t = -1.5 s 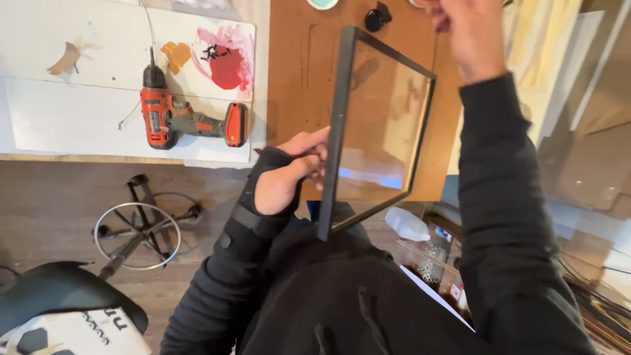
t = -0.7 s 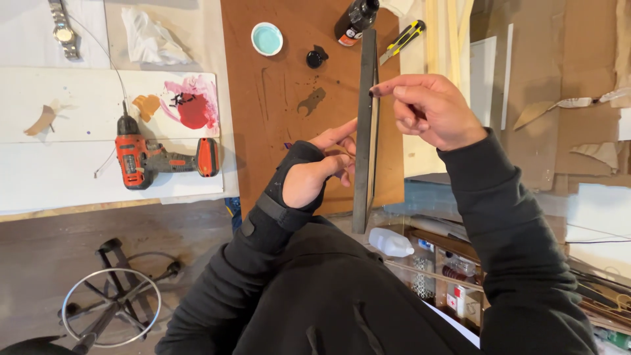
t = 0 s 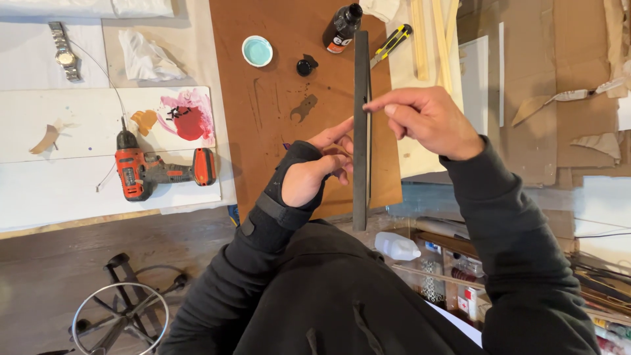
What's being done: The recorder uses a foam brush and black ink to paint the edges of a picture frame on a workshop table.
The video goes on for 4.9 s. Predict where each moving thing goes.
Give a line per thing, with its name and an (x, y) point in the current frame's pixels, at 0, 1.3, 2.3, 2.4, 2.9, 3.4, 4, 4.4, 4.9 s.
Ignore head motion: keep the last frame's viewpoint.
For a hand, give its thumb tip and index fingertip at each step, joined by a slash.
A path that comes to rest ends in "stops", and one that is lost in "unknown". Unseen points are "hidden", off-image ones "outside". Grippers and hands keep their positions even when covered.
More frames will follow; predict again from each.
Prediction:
black picture frame with glass: (363, 130) (350, 134) (345, 135) (346, 137) (343, 139) (339, 136) stops
left hand: (339, 161)/(354, 121) (324, 167)/(339, 127) (311, 170)/(332, 138) (310, 170)/(331, 138) (308, 172)/(330, 142) (302, 166)/(325, 139) (302, 169)/(325, 143) (301, 172)/(323, 140) (301, 173)/(325, 150)
right hand: (390, 106)/(369, 106) (372, 132)/(341, 120) (368, 143)/(330, 131) (369, 191)/(328, 188) (368, 202)/(327, 202) (367, 207)/(322, 199) (366, 208)/(324, 204) (352, 117)/(318, 108) (363, 130)/(325, 122)

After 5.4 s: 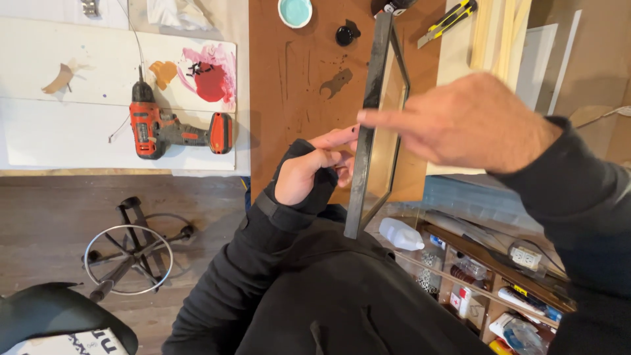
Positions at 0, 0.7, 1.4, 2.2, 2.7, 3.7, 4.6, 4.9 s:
black picture frame with glass: (379, 126) (374, 125) (372, 129) (375, 129) (372, 126) (327, 133) (332, 126) (332, 121)
left hand: (333, 160)/(361, 137) (327, 161)/(357, 130) (323, 164)/(354, 133) (320, 157)/(349, 138) (314, 151)/(341, 129) (244, 147)/(251, 128) (257, 143)/(254, 134) (261, 162)/(255, 152)
right hand: (405, 127)/(362, 112) (403, 100)/(364, 83) (397, 84)/(358, 70) (377, 179)/(338, 174) (375, 200)/(337, 189) (408, 199)/(407, 191) (479, 194)/(467, 197) (478, 185)/(475, 188)

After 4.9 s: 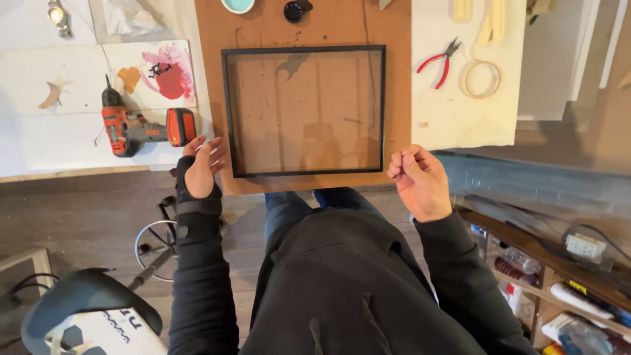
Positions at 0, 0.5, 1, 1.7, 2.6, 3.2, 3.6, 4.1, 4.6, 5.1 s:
black bottle cap: (293, 12) (293, 12) (293, 12) (293, 12) (293, 12) (293, 12) (293, 12) (293, 12) (293, 12) (263, 31)
left hand: (203, 146)/(203, 138) (212, 187)/(217, 177) (183, 209)/(193, 198) (144, 231)/(160, 219) (140, 236)/(157, 225) (146, 240)/(156, 257) (149, 235)/(163, 233) (157, 231)/(162, 223) (162, 229)/(165, 219) (178, 207)/(182, 198)
right hand: (408, 155)/(406, 158) (421, 156)/(419, 175) (379, 196)/(358, 204) (261, 253)/(251, 271) (266, 262)/(258, 256) (275, 259)/(261, 274) (274, 255)/(253, 252) (293, 232)/(284, 229) (261, 66)/(255, 28) (250, 35)/(234, 2)

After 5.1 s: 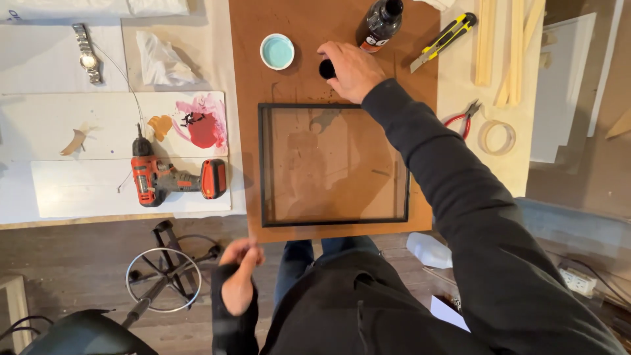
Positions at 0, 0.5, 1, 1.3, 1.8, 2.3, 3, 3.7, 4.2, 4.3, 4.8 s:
black bottle cap: (327, 69) (351, 68) (369, 55) (367, 24) outside outside hidden hidden hidden hidden hidden
left hand: (252, 250)/(255, 240) (335, 91)/(328, 57) (356, 75)/(352, 45) (360, 43)/(356, 9) (378, 10)/outside (387, 12)/outside (396, 12)/(399, 4) (404, 19)/(398, 19) (397, 19)/(391, 18) (397, 19)/(391, 17) (407, 16)/(398, 12)
right hand: (331, 82)/(324, 52) (352, 88)/(348, 37) (373, 73)/(375, 9) (410, 81)/(438, 28) (403, 173)/(405, 155) (404, 178)/(404, 163) (397, 168)/(399, 154) (403, 114)/(405, 101) (386, 42)/(399, 5) (382, 47)/(400, 6) (386, 36)/(402, 2)

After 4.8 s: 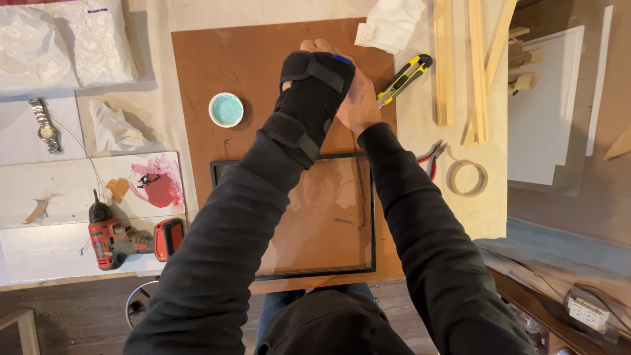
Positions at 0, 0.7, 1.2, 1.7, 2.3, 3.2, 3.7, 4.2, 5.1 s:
left hand: (340, 67)/(333, 64) (336, 79)/(326, 77) (342, 70)/(329, 72) (352, 80)/(339, 77) (331, 83)/(345, 66) (289, 152)/(295, 135) (290, 154)/(295, 136) (292, 154)/(296, 133) (293, 146)/(293, 123)
right hand: (321, 90)/(332, 56) (315, 96)/(331, 61) (312, 99)/(329, 56) (313, 101)/(331, 62) (316, 101)/(330, 67) (317, 101)/(332, 64) (320, 98)/(336, 60) (315, 102)/(333, 57) (321, 99)/(336, 71)

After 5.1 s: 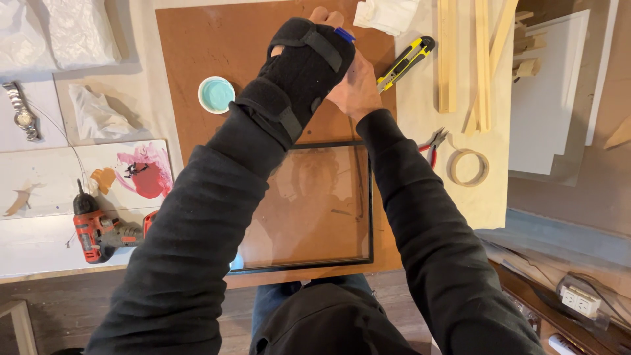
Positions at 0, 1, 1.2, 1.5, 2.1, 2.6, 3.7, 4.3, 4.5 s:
black ink bottle: hidden hidden hidden (333, 60) (329, 57) (338, 53) outside outside outside
black bottle cap: hidden hidden hidden hidden (332, 50) (339, 44) outside outside outside
left hand: (288, 130)/(288, 106) (343, 55)/(340, 20) (345, 50)/(341, 14) (322, 45)/(327, 24) (282, 110)/(280, 106) (190, 245)/(188, 232) outside outside/(3, 341) (3, 286)/(46, 281)
right hand: (316, 80)/(333, 50) (315, 79)/(328, 43) (310, 79)/(325, 37) (310, 81)/(323, 40) (309, 79)/(323, 39) (311, 82)/(324, 44) outside outside (100, 249)/(61, 256)

